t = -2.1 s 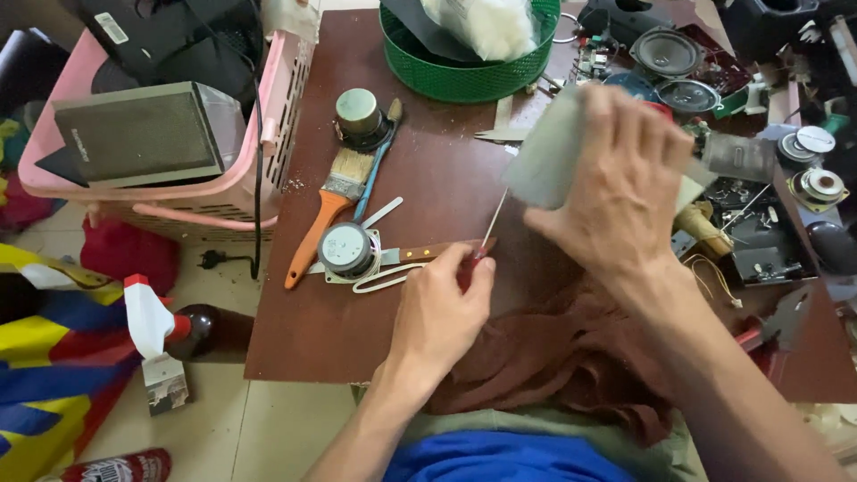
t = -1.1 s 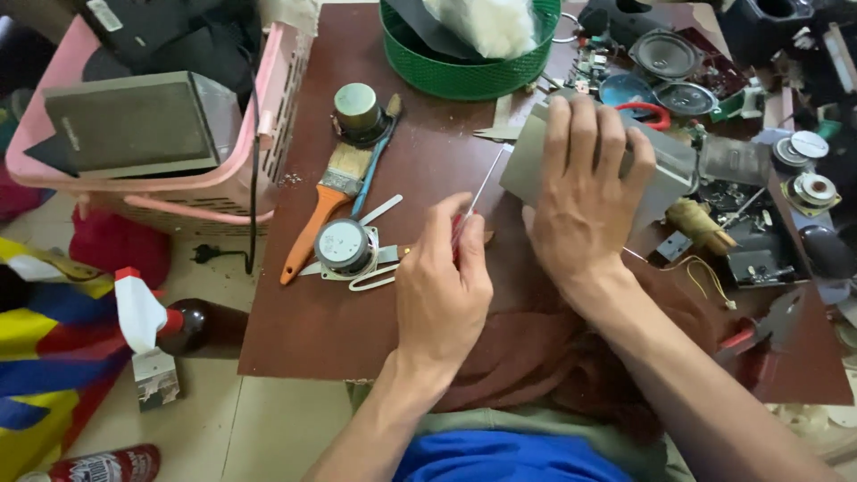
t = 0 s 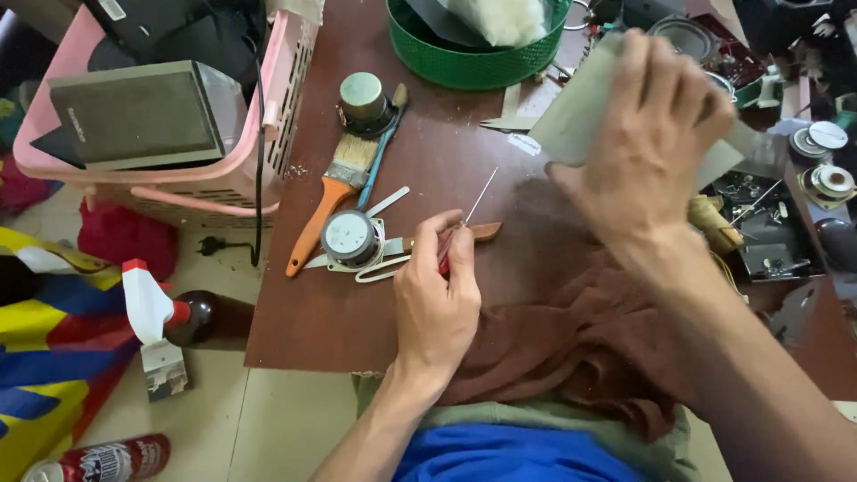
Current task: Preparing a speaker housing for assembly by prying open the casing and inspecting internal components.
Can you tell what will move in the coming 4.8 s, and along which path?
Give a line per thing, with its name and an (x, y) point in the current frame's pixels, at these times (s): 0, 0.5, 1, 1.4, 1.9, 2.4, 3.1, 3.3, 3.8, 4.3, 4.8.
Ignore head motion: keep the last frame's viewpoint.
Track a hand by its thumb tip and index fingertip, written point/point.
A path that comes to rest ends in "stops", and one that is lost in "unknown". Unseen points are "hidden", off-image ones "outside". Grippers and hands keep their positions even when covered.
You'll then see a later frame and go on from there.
grey speaker housing: (627, 127) (601, 195) (591, 196) (585, 180) (586, 182) (587, 178) stops
red-handled screwdriver: (458, 230) (448, 244) (456, 234) (478, 231) (496, 221) (493, 228) stops
left hand: (465, 238)/(462, 219) (440, 254)/(446, 238) (460, 236)/(466, 221) (457, 214)/(494, 245) (507, 227)/(490, 226) (484, 213)/(509, 217) (482, 221)/(512, 230) (474, 207)/(501, 235) (462, 203)/(515, 238) (506, 232)/(491, 235) (480, 214)/(508, 234)
right hand: (556, 146)/(633, 31) (557, 197)/(600, 142) (529, 226)/(585, 109) (526, 220)/(572, 90) (526, 217)/(571, 90) (525, 222)/(567, 88) (534, 215)/(567, 90) stops

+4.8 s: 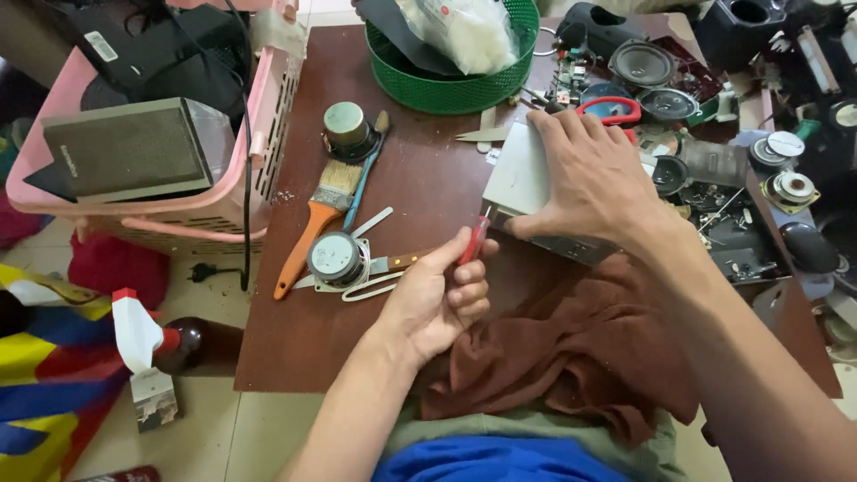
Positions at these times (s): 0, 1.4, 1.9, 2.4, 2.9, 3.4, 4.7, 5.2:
grey speaker housing: (562, 186) (565, 181) (549, 172) (527, 206) (533, 212) (531, 212) (530, 191) (561, 189)
red-handled screwdriver: (473, 242) (454, 249) (419, 218) (445, 224) (444, 225) (443, 223) (472, 233) (429, 200)
left hand: (462, 229)/(489, 247) (449, 260)/(458, 268) (483, 232)/(456, 242) (544, 267)/(453, 229) (539, 264)/(459, 234) (532, 262)/(459, 235) (557, 260)/(477, 231) (445, 208)/(436, 220)
right hand: (519, 227)/(539, 108) (519, 219)/(546, 103) (533, 135)/(581, 110) (615, 147)/(539, 174) (609, 165)/(557, 167) (607, 166)/(554, 169) (516, 174)/(565, 121) (611, 158)/(570, 157)

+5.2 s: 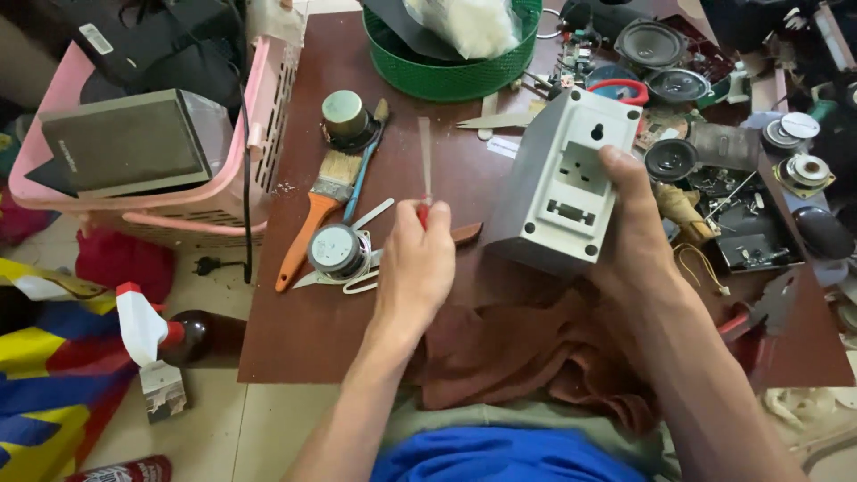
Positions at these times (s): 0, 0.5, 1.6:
red-handled screwdriver: (427, 194) (456, 178) (466, 175)
left hand: (444, 201)/(436, 214) (459, 196)/(441, 193) (565, 235)/(509, 193)
right hand: (613, 147)/(572, 148) (623, 164)/(572, 165) (623, 173)/(606, 148)

